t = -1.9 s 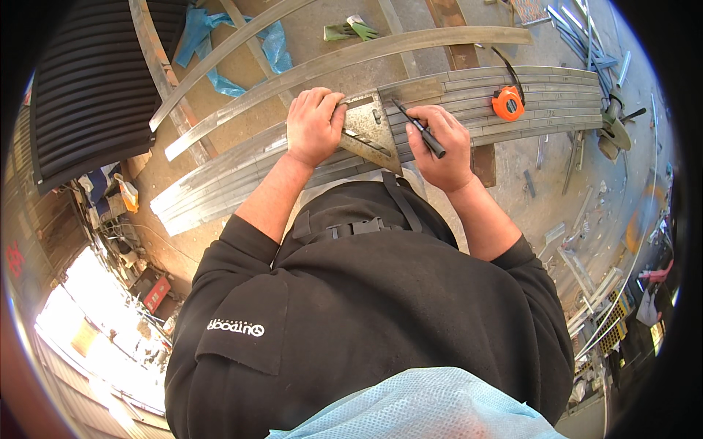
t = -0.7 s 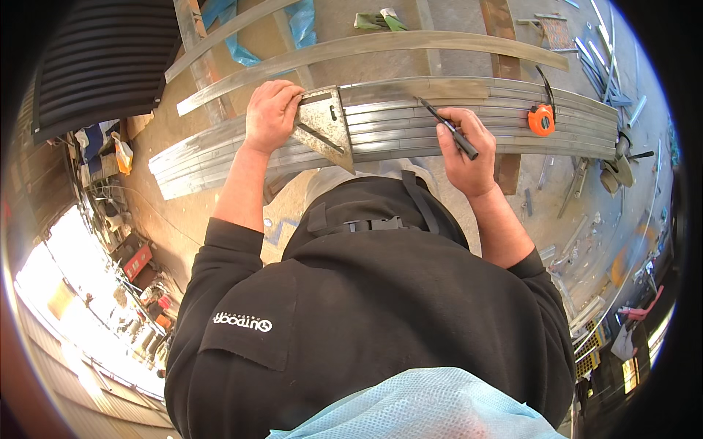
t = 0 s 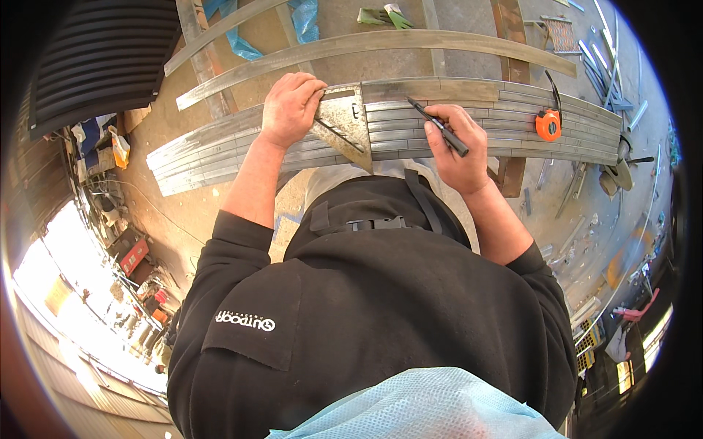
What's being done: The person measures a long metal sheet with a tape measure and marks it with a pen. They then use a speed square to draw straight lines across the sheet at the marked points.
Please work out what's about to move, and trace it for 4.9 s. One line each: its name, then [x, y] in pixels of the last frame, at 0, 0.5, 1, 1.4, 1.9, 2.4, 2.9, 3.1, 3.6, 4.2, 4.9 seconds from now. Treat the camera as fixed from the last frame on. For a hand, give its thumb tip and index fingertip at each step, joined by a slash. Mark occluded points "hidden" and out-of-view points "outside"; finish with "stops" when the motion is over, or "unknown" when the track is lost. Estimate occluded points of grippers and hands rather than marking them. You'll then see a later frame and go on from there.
metal speed square: [345, 121] [345, 121] [345, 119] [344, 119] [346, 122] [349, 123] [350, 127] [350, 127] [349, 126] [347, 124] [281, 135]
black marker pen: [439, 127] [413, 125] [409, 125] [408, 124] [401, 122] [393, 126] [387, 128] [386, 128] [384, 128] [400, 127] [399, 131]
left hand: [321, 93]/[323, 88] [319, 94]/[322, 87] [319, 94]/[322, 87] [318, 94]/[322, 87] [322, 95]/[323, 88] [327, 96]/[327, 88] [349, 113]/[328, 86] [348, 113]/[327, 86] [347, 112]/[327, 87] [329, 97]/[326, 87] [255, 109]/[255, 105]
right hand: [428, 125]/[429, 111] [402, 126]/[403, 110] [399, 124]/[399, 109] [397, 126]/[397, 110] [391, 123]/[390, 105] [385, 127]/[381, 106] [380, 131]/[376, 108] unknown

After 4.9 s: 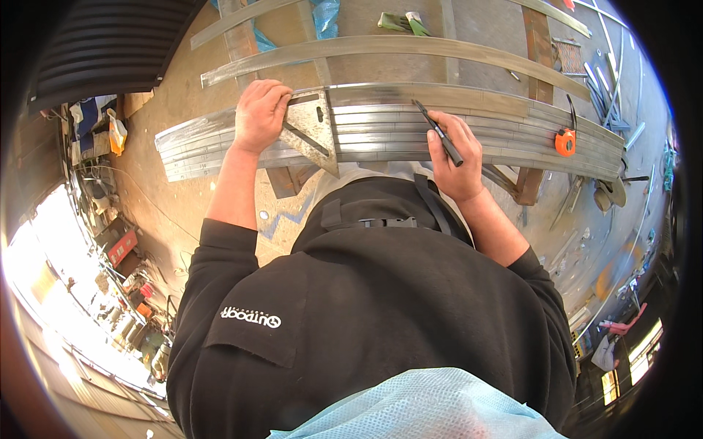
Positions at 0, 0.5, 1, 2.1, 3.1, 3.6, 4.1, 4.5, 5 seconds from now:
metal speed square: [312, 126] [321, 123] [321, 124] [325, 125] stops
black marker pen: [439, 134] [422, 135] [409, 132] [378, 131] [361, 130] stops
left hand: [288, 95]/[289, 91] [303, 94]/[303, 88] [302, 96]/[302, 91] [306, 97]/[306, 90] [323, 110]/[308, 89] [324, 111]/[309, 89] unknown
right hand: [430, 133]/[432, 115] [413, 135]/[413, 116] [402, 131]/[401, 112] [369, 133]/[367, 113] [354, 133]/[350, 111] stops

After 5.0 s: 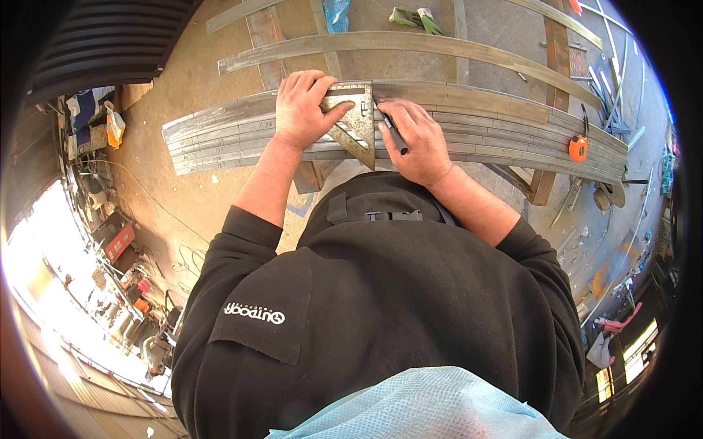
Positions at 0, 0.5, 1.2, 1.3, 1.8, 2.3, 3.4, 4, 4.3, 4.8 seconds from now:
metal speed square: [354, 122] [352, 119] [269, 143] [266, 144] [267, 153] [280, 141] [295, 117] stops
black marker pen: [391, 127] [411, 137] [425, 158] [423, 163] [419, 187] [455, 164] [423, 184] [369, 126] [355, 109] [349, 107]
left hand: [350, 105]/[335, 81] [330, 89]/[333, 83] [240, 122]/[242, 116] [237, 126]/[239, 120] [238, 133]/[240, 127] [251, 123]/[253, 118] [275, 89]/[279, 84] stops
right hand: [383, 126]/[381, 107] [404, 138]/[402, 119] [414, 155]/[415, 140] [412, 160]/[413, 146] [408, 181]/[408, 168] [437, 158]/[436, 151] [408, 174]/[408, 168] [350, 120]/[351, 114] [338, 104]/[336, 97] [332, 103]/[332, 94]

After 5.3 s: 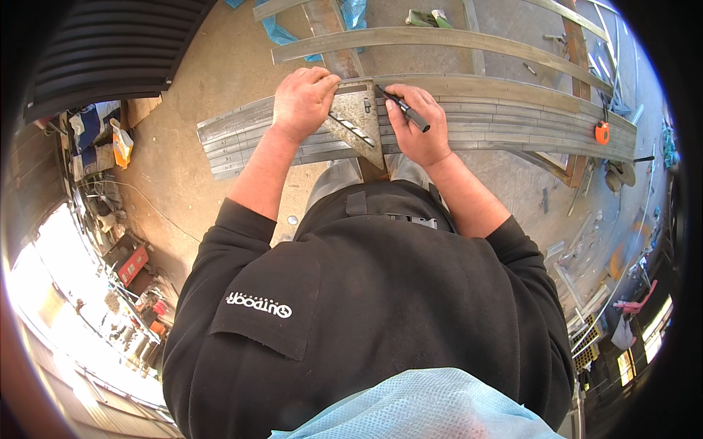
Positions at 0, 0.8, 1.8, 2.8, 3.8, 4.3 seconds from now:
metal speed square: [356, 116] [356, 118] [357, 117] hidden [285, 132] [293, 125]
black marker pen: [404, 109] [399, 111] [396, 114] [396, 117] [443, 140] [429, 141]
left hand: [334, 88]/[337, 81] [336, 90]/[337, 82] [346, 97]/[336, 81] unknown
right hand: [391, 102]/[391, 90] [389, 106]/[388, 93] [386, 109]/[384, 95] [386, 110]/[385, 98] [429, 134]/[427, 122] [414, 135]/[412, 122]

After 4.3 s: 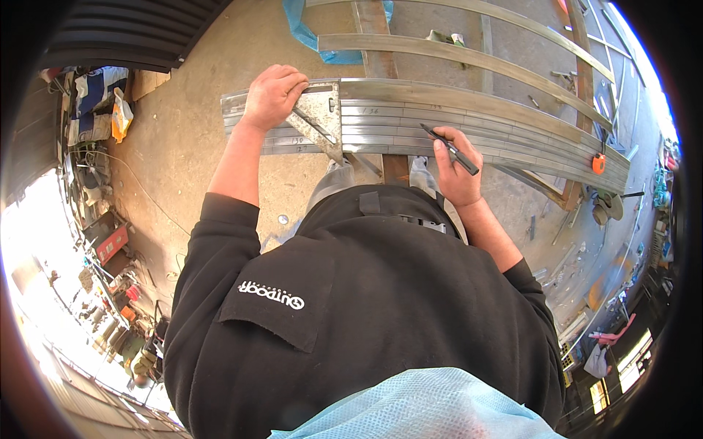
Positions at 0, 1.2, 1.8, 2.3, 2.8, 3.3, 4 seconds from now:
black marker pen: [450, 149] [424, 138] [402, 129] [386, 121] [373, 118] [368, 116] [365, 119]
left hand: [304, 84]/[304, 81] [305, 85]/[305, 81] [307, 85]/[306, 82] [310, 87]/[309, 83] [318, 91]/[312, 82] stops
right hand: [437, 142]/[437, 130] [408, 133]/[407, 121] [387, 126]/[385, 114] [374, 118]/[373, 105] [361, 115]/[360, 100] [357, 112]/[356, 98] [353, 113]/[353, 98]

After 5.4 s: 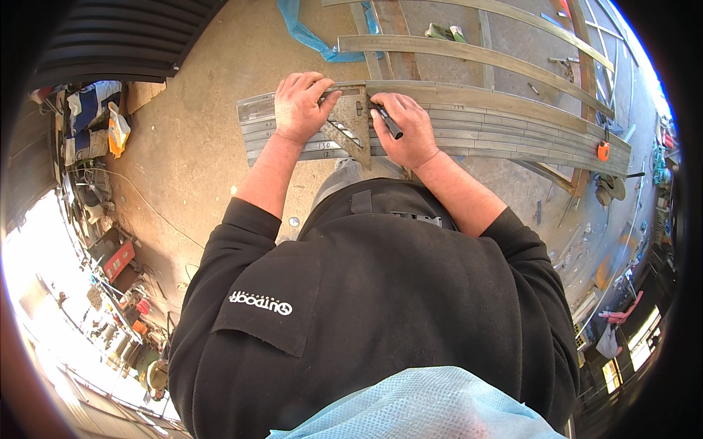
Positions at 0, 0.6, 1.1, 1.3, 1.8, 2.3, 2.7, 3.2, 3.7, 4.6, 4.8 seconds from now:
metal speed square: hidden [351, 118] [344, 111] [300, 124] [277, 133] [291, 126] [293, 125] [292, 124] [291, 124] [296, 130] [297, 131]
black marker pen: [386, 120] [448, 129] [481, 173] [491, 167] [487, 159] [442, 169] [427, 162] [421, 159] [376, 137] [330, 126] [326, 125]
right hand: [374, 114]/[374, 101] [435, 124]/[435, 114] [470, 164]/[469, 155] [480, 158]/[478, 147] [476, 151]/[474, 141] [432, 159]/[430, 149] [416, 154]/[413, 143] [410, 151]/[408, 141] [360, 133]/[361, 120] [318, 123]/[318, 108] [316, 123]/[316, 108]

